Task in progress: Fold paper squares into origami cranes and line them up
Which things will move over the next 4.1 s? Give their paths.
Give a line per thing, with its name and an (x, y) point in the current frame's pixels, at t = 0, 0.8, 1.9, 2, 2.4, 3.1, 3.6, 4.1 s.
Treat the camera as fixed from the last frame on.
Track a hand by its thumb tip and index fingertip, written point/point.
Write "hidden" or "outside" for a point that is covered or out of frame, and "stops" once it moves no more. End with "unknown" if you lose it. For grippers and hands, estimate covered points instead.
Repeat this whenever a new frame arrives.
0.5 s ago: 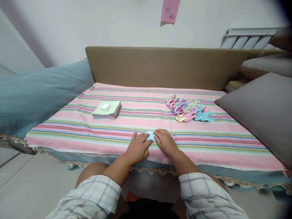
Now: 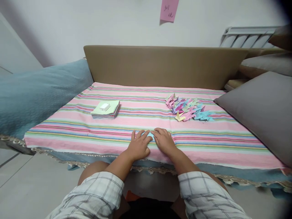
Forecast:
left hand: (145, 148)/(152, 141) (145, 148)/(153, 138) (145, 148)/(153, 138) (145, 148)/(152, 138) (149, 140)/(148, 138) (149, 137)/(147, 138) stops
right hand: (155, 137)/(150, 132) (164, 135)/(159, 131) (158, 139)/(152, 137) (158, 138)/(152, 137) (154, 139)/(152, 138) (154, 136)/(153, 138) (154, 136)/(153, 135) (155, 136)/(152, 134)

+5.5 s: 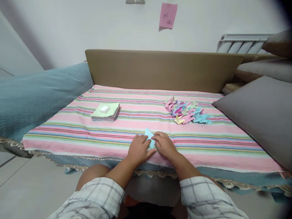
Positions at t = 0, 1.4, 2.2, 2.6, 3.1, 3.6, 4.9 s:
left hand: (155, 150)/(152, 142) (145, 143)/(148, 145) (146, 144)/(147, 143) (146, 142)/(148, 142) (146, 141)/(145, 143) (144, 141)/(147, 139) (140, 143)/(146, 142)
right hand: (157, 141)/(151, 138) (152, 142)/(151, 142) (152, 142)/(151, 142) (151, 142)/(151, 142) stops

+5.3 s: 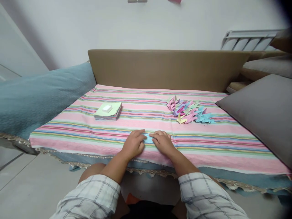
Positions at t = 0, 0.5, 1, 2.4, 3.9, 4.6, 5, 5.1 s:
light blue folded origami paper: (148, 139) (151, 139) (151, 139) (152, 135) (153, 136) stops
left hand: (141, 143)/(148, 139) (148, 145)/(150, 141) (150, 142)/(150, 141) (146, 140)/(148, 134) (154, 153)/(155, 141) (154, 153)/(156, 141) (152, 144)/(153, 140) (153, 143)/(153, 140)
right hand: (153, 139)/(149, 135) (155, 139)/(150, 135) (152, 142)/(149, 139) (154, 135)/(155, 136) (154, 131)/(157, 137) (159, 136)/(156, 136) (157, 142)/(156, 141) (157, 141)/(157, 141)

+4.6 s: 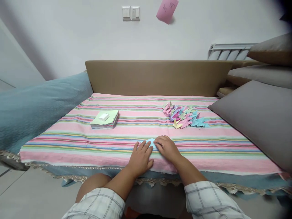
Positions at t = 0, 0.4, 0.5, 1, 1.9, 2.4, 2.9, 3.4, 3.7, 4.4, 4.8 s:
left hand: (153, 161)/(154, 148) (150, 151)/(151, 147) (151, 150)/(151, 147) (150, 146)/(149, 147) (148, 145)/(149, 144) (151, 151)/(154, 148) (157, 154)/(152, 145) (155, 154)/(151, 145) (149, 151)/(151, 144) (149, 150)/(148, 150) (148, 148)/(147, 150)
right hand: (157, 143)/(154, 143) (156, 148)/(154, 148) (155, 148)/(155, 148) (155, 145)/(156, 148) (156, 145)/(153, 141) (156, 145)/(153, 141) (159, 146)/(153, 144) (157, 149)/(152, 147) (155, 152)/(151, 147) (153, 149)/(152, 148) (152, 147)/(153, 148)

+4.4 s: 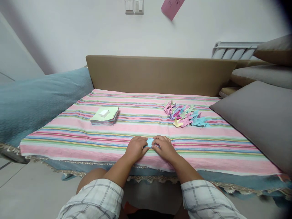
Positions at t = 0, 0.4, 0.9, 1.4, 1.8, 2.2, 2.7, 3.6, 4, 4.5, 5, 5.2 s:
left hand: (148, 148)/(148, 147) (148, 145)/(147, 148) (147, 144)/(146, 146) (146, 144)/(147, 142) (146, 145)/(150, 146) (147, 148)/(150, 148) (149, 144)/(149, 145) (151, 138)/(149, 140) (152, 140)/(150, 142) (151, 140)/(148, 143) stops
right hand: (153, 147)/(152, 145) (152, 145)/(152, 146) (152, 143)/(152, 145) (152, 143)/(153, 145) (153, 143)/(151, 138) (154, 143)/(148, 140) (155, 140)/(151, 138) (153, 139)/(155, 138) (152, 141)/(154, 138) (151, 141)/(151, 139) (151, 142)/(152, 141) (150, 142)/(151, 142)

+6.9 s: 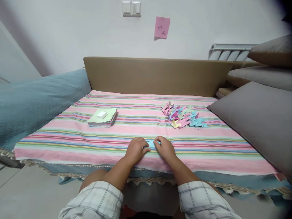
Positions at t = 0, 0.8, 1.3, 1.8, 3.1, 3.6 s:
right hand: (156, 142)/(154, 141) (156, 149)/(149, 149) (152, 143)/(149, 140) (150, 142)/(149, 142) (150, 144)/(150, 144) (151, 146)/(149, 146)

